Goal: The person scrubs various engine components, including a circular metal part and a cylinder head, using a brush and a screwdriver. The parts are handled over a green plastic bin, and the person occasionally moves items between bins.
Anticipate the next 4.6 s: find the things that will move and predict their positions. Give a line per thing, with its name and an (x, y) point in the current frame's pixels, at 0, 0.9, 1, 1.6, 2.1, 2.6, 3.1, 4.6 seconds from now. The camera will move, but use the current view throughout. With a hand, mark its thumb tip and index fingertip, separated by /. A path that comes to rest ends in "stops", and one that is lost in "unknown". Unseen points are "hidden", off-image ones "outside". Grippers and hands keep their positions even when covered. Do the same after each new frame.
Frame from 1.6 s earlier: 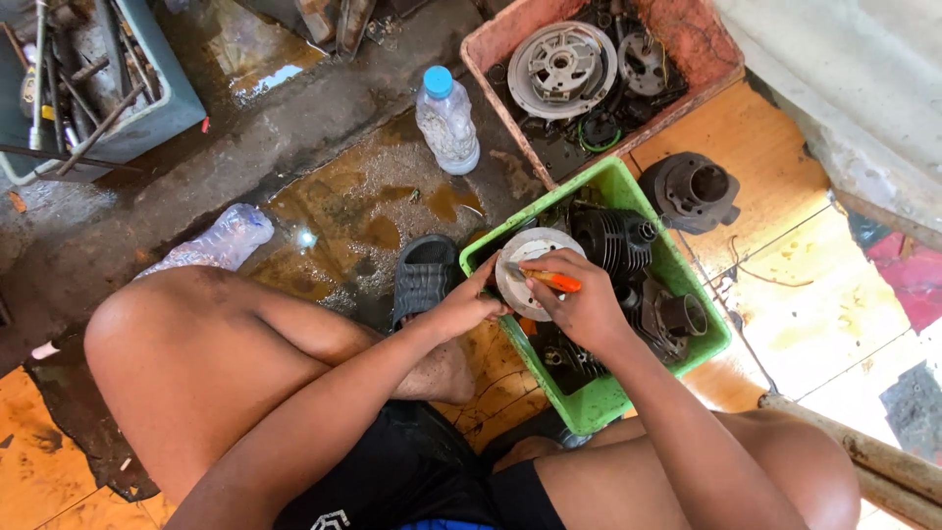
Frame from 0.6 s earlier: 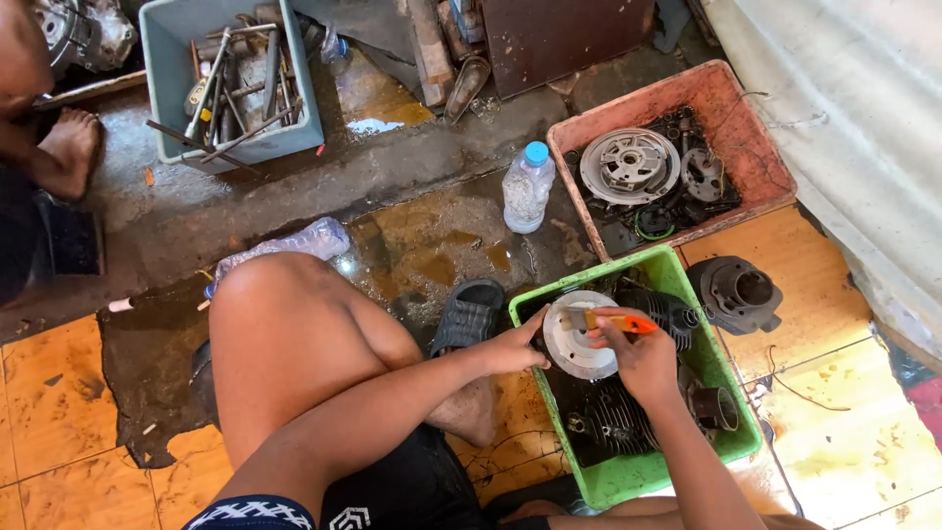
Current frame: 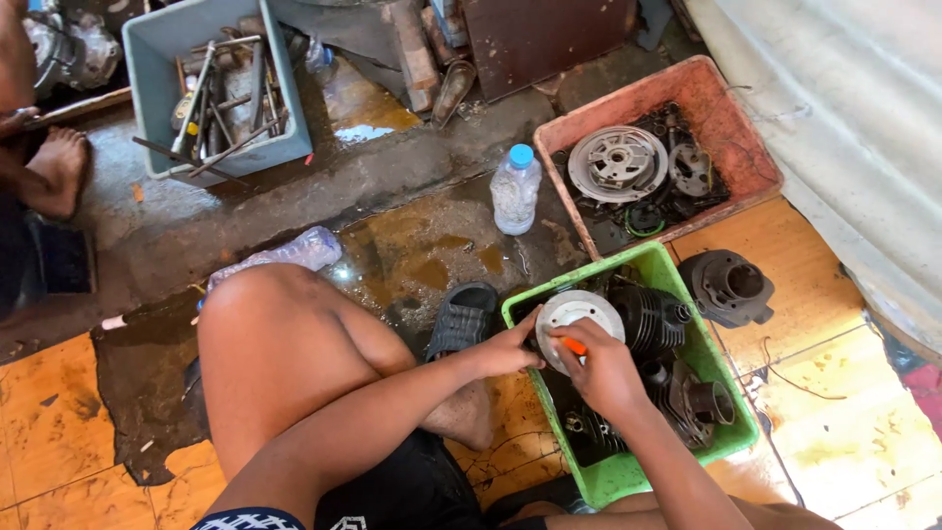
round finned cylinder head: (580, 330) (580, 328) (581, 328) (582, 330) (582, 327) (580, 334) (581, 341) (602, 347)
orange-handled paintbrush: (567, 343) (560, 342) (563, 341) (569, 340) (561, 341) (599, 336) (615, 351) (692, 344)
left hand: (543, 364)/(538, 306) (542, 362)/(539, 307) (545, 367)/(539, 308) (545, 365)/(541, 309) (538, 362)/(540, 308) (555, 356)/(544, 310) (555, 345)/(545, 317) (568, 370)/(573, 335)
right hand: (552, 345)/(549, 335) (546, 347)/(542, 343) (550, 341)/(545, 340) (557, 339)/(556, 333) (549, 340)/(546, 341) (586, 335)/(588, 345) (601, 346)/(596, 346) (685, 337)/(684, 333)

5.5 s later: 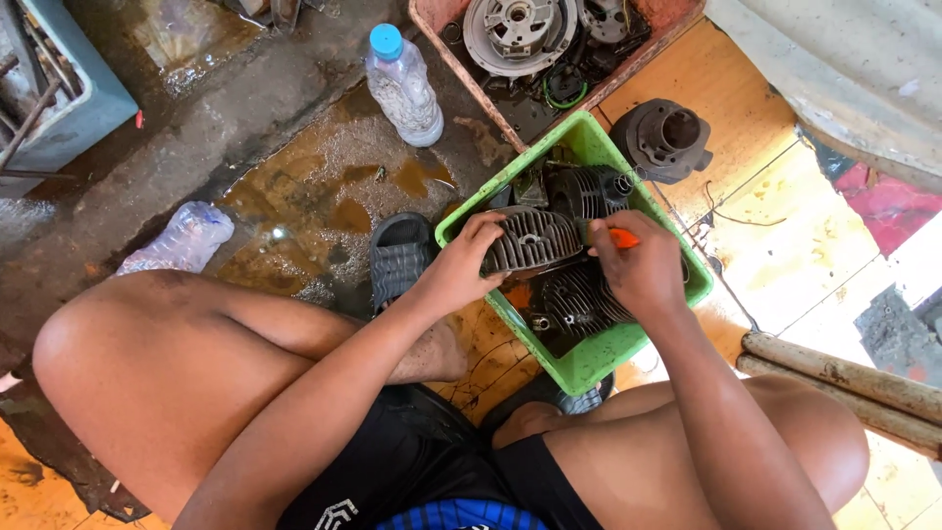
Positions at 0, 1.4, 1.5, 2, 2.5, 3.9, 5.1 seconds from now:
orange-handled paintbrush: (611, 236) (579, 228) (577, 227) (560, 238) (592, 226) (581, 235) (608, 228)
right hand: (594, 223)/(597, 234) (571, 205)/(565, 232) (576, 203)/(568, 228) (549, 214)/(553, 250) (595, 200)/(580, 230) (569, 213)/(569, 243) (615, 203)/(603, 222)

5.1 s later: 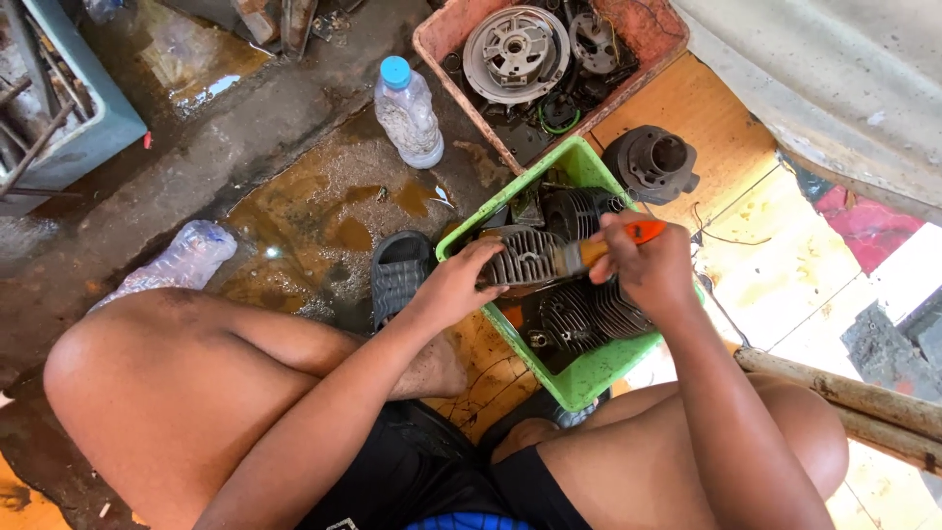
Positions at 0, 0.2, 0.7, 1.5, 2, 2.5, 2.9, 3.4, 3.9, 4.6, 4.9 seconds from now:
round finned cylinder head: (520, 259) (522, 259) (519, 256) (529, 263) (532, 262) (526, 264) (525, 268) (527, 274) stops
orange-handled paintbrush: (602, 247) (604, 249) (597, 250) (592, 253) (608, 272) (622, 279) (608, 280) (590, 291) (615, 289) (616, 264) (604, 264)
left hand: (504, 288)/(499, 244) (502, 287)/(498, 243) (500, 287)/(493, 245) (530, 282)/(524, 242) (519, 283)/(518, 257) (504, 292)/(513, 269) (501, 302)/(520, 265) (496, 310)/(522, 273) (496, 307)/(522, 273) (498, 309)/(516, 276) (499, 311)/(514, 277)
right hand: (608, 224)/(597, 242) (605, 225)/(595, 252) (599, 230)/(582, 249) (585, 233)/(583, 262) (604, 255)/(594, 273) (620, 271)/(601, 276) (598, 288)/(599, 271) (599, 309)/(599, 301) (611, 281)/(599, 300) (605, 260)/(598, 275) (595, 258)/(590, 265)

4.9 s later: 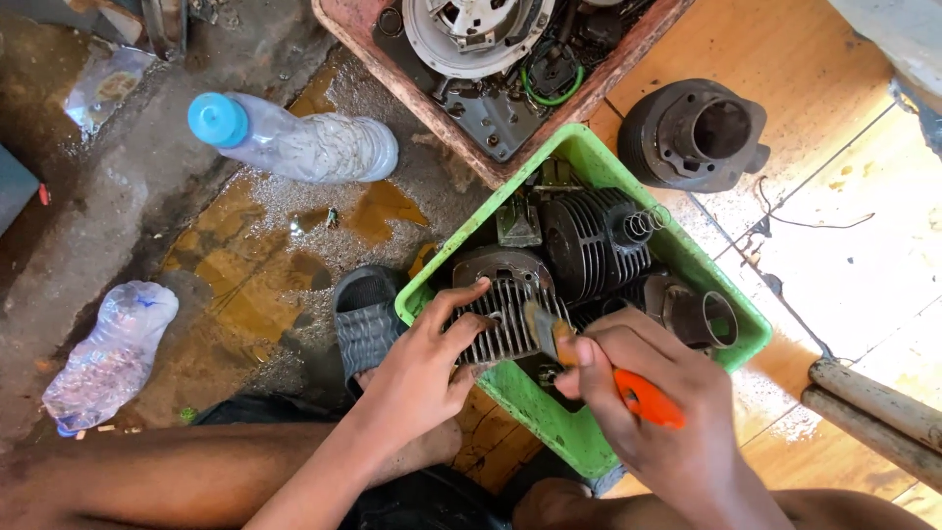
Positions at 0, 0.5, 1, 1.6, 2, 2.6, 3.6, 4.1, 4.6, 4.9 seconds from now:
round finned cylinder head: (503, 322) (501, 321) (498, 325) (496, 322) (491, 325) (490, 325) (529, 366) (517, 353) (514, 346) (512, 340)
orange-handled paintbrush: (592, 361) (601, 365) (628, 356) (611, 343) (609, 343) (616, 340) (627, 333) (597, 329) (602, 322) (602, 318)
left hand: (472, 369)/(485, 330) (471, 369)/(483, 330) (465, 364)/(483, 332) (476, 366)/(481, 337) (465, 366)/(479, 337) (467, 364)/(481, 331) (508, 394)/(514, 386) (503, 370)/(507, 384) (492, 391)/(455, 293) (477, 324)/(481, 299)
right hand: (576, 352)/(570, 361) (578, 351)/(575, 369) (617, 342)/(599, 355) (594, 339)/(588, 374) (606, 322)/(596, 344) (613, 316)/(598, 336) (625, 309)/(613, 333) (591, 306)/(577, 323) (603, 297)/(574, 315) (604, 290)/(578, 311)

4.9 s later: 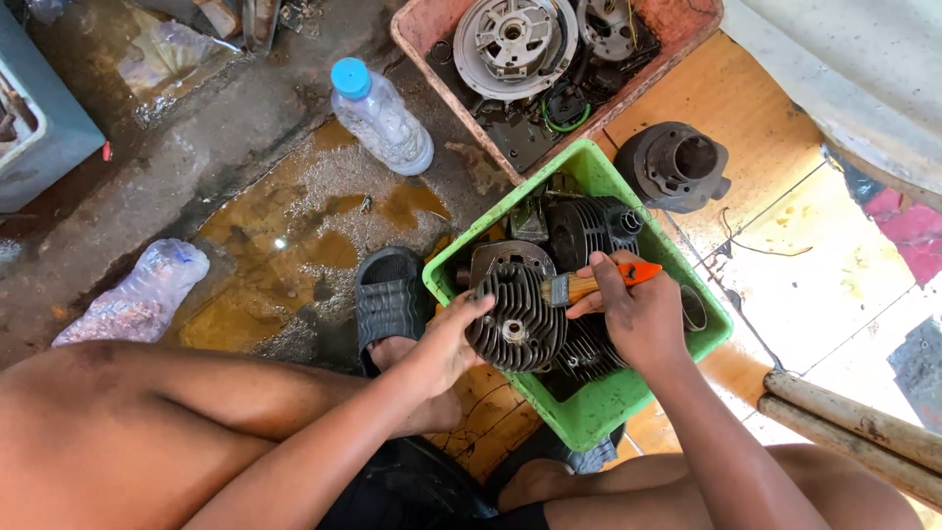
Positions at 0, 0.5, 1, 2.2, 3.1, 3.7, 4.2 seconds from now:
round finned cylinder head: (515, 318) (516, 307) (529, 269) (527, 297) (537, 297) (535, 296) (529, 300)
orange-handled paintbrush: (596, 283) (614, 284) (684, 276) (594, 303) (575, 311) (554, 312) (593, 309)
left hand: (489, 295)/(488, 286) (516, 299)/(507, 296) (522, 317)/(513, 256) (529, 329)/(523, 272) (525, 331)/(517, 272) stops
right hand: (599, 258)/(577, 279) (622, 259)/(598, 277) (709, 244)/(682, 266) (590, 286)/(575, 298) (575, 292)/(553, 304) (537, 298)/(548, 332) (572, 286)/(582, 325)

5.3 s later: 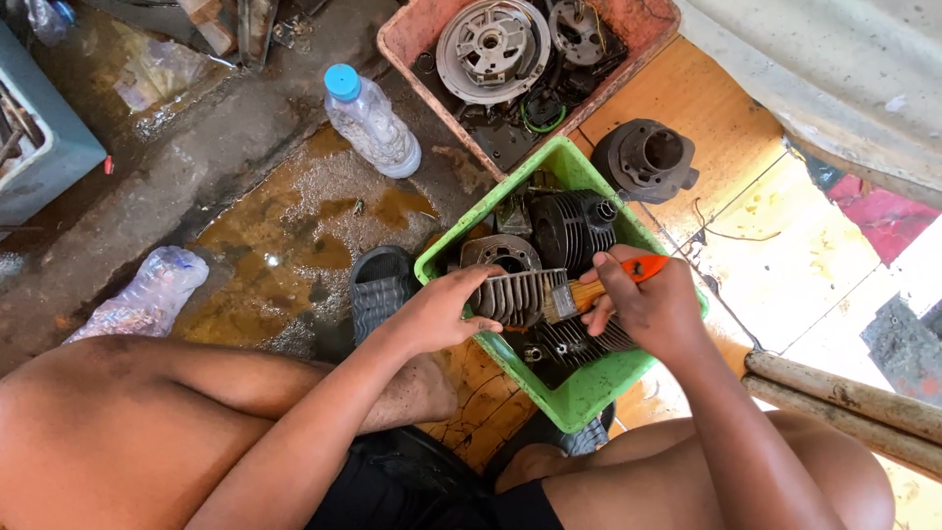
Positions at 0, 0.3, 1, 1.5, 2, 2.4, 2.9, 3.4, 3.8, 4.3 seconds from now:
orange-handled paintbrush: (601, 286) (575, 329) (535, 335) hidden hidden hidden hidden (615, 301) (576, 318) (582, 310)
right hand: (599, 261)/(583, 289) (567, 341)/(561, 327) (536, 357)/(528, 339) (527, 353)/(518, 339) (534, 347)/(518, 332) (527, 346)/(516, 332) (536, 349)/(534, 349) (637, 329)/(642, 305) (593, 350)/(589, 319) (567, 313)/(562, 290)

